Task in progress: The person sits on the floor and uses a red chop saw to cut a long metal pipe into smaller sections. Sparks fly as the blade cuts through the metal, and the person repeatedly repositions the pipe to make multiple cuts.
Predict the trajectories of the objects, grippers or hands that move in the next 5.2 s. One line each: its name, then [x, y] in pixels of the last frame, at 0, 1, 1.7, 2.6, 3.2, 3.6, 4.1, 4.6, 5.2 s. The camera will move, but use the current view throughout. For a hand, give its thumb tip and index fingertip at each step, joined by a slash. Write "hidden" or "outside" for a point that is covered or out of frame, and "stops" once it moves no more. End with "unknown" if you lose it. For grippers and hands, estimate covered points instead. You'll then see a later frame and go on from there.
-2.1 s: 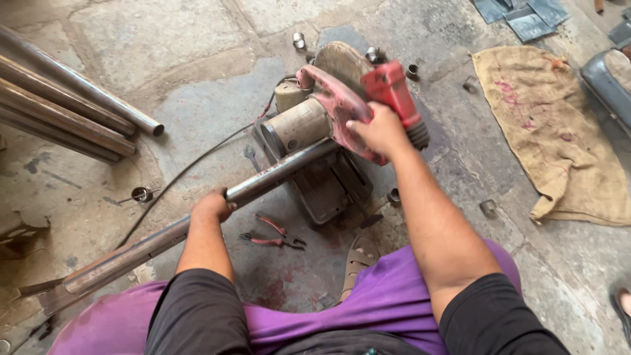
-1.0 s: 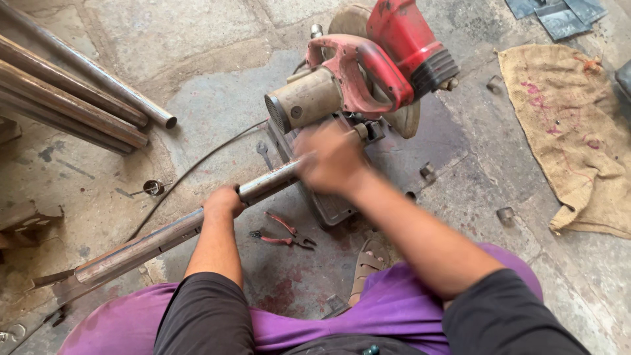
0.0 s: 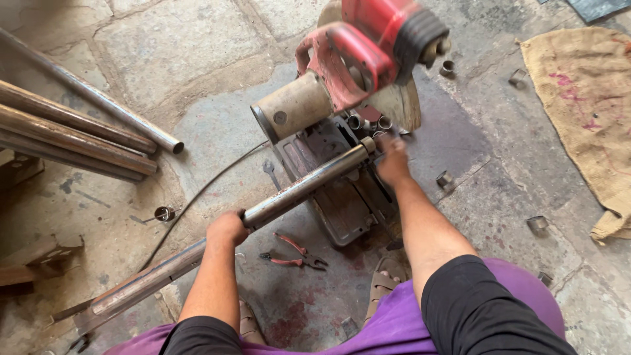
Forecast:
long metal pipe: [235, 225] [230, 227] [219, 219] [263, 197] [248, 224] [244, 223] [242, 224] [246, 221] [243, 225]
red chop saw: [337, 84] [337, 84] [337, 84] [337, 84] [337, 84] [337, 84] [337, 84] [316, 72] [332, 89]
left hand: [247, 231]/[246, 217] [249, 232]/[244, 216] [241, 215]/[232, 191] [293, 188]/[288, 163] [264, 224]/[260, 200] [260, 221]/[258, 199] [263, 223]/[261, 201] stops
right hand: [388, 158]/[383, 138] [440, 148]/[474, 132] [437, 151]/[443, 141] [432, 154]/[435, 144] [431, 151]/[435, 139] [437, 151]/[440, 140] [490, 69]/[492, 61] [323, 19]/outside [334, 35]/outside

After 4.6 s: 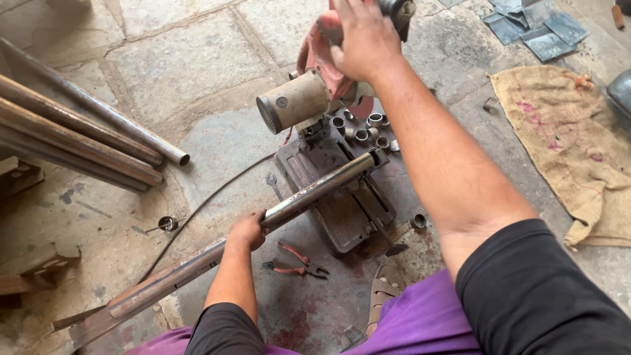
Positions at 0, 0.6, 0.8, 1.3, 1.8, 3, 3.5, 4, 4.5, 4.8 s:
red chop saw: [333, 85] [343, 99] [351, 108] [361, 140] [359, 154] stops
right hand: [336, 44]/[339, 2] [342, 59]/[362, 21] [369, 90]/[373, 79] [381, 158]/[375, 131] [382, 178]/[387, 170] [379, 179]/[383, 170] [380, 180]/[382, 170] stops

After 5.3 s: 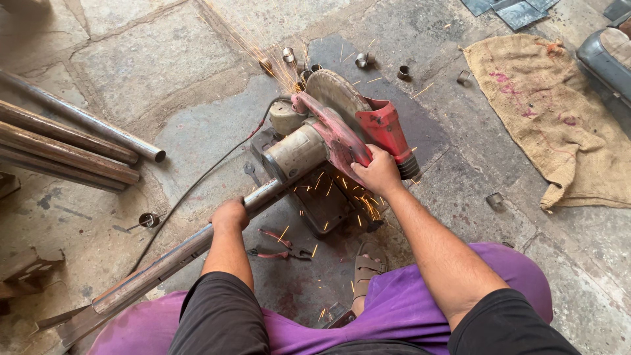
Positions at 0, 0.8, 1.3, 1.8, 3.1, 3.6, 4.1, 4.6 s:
red chop saw: [335, 141] [334, 143] [334, 144] [335, 146] [332, 147] [325, 121] stops
left hand: [238, 218]/[243, 203] [238, 219]/[242, 202] [238, 218]/[242, 202] [237, 218]/[242, 202] [237, 220]/[240, 203] [237, 218]/[234, 203] [239, 223]/[230, 207] [239, 227]/[229, 212]
right hand: [353, 164]/[361, 151] [354, 168]/[360, 155] [354, 171]/[359, 158] [355, 175]/[359, 162] [353, 177]/[361, 161] [345, 133]/[350, 123] stops

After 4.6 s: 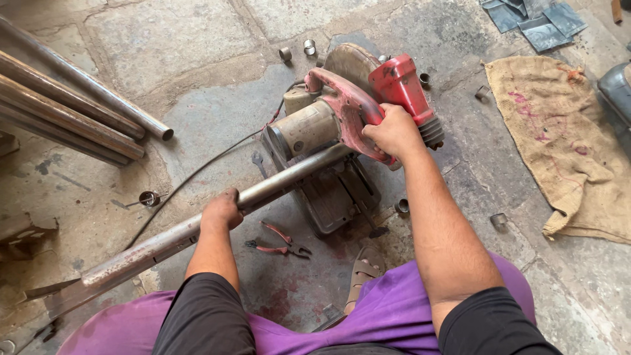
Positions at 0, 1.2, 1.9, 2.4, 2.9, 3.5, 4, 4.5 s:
red chop saw: [345, 116] [342, 126] [344, 133] [345, 134] stops
right hand: [367, 131]/[370, 124] [366, 144]/[371, 138] [366, 157]/[371, 148] [366, 158]/[371, 148] [366, 160]/[373, 149] stops

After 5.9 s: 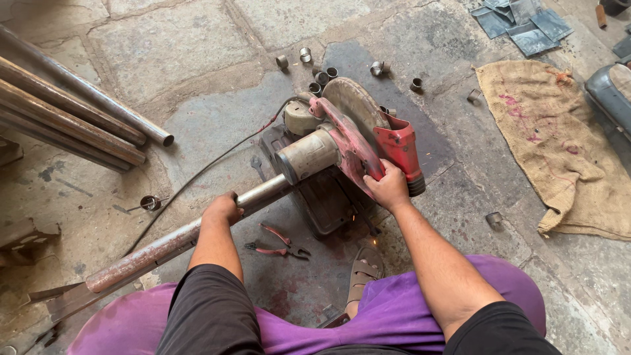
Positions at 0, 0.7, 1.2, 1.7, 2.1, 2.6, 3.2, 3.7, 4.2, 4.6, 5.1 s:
red chop saw: [344, 146] [344, 121] [336, 95] [332, 103] [333, 108] [336, 117] [337, 131] [337, 133] stops
right hand: [365, 176]/[370, 165] [359, 134]/[368, 124] [341, 78]/[348, 76] [342, 95]/[344, 93] [346, 108]/[348, 104] [351, 123]/[357, 117] [354, 149]/[363, 139] [354, 153]/[363, 142] [354, 156]/[363, 145] stops

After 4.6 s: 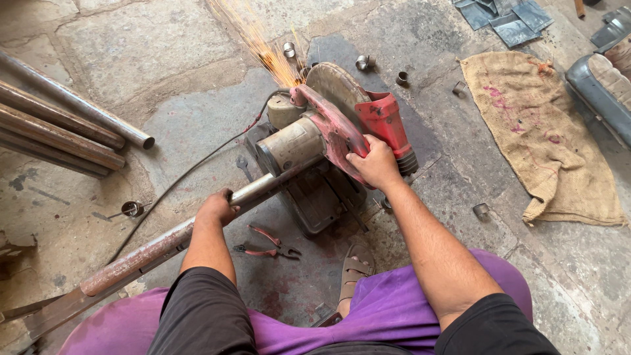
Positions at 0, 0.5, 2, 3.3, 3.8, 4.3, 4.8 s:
right hand: [348, 156]/[357, 142] [350, 156]/[358, 144] [349, 160]/[357, 147] [350, 163]/[356, 151] [350, 166]/[357, 153] stops

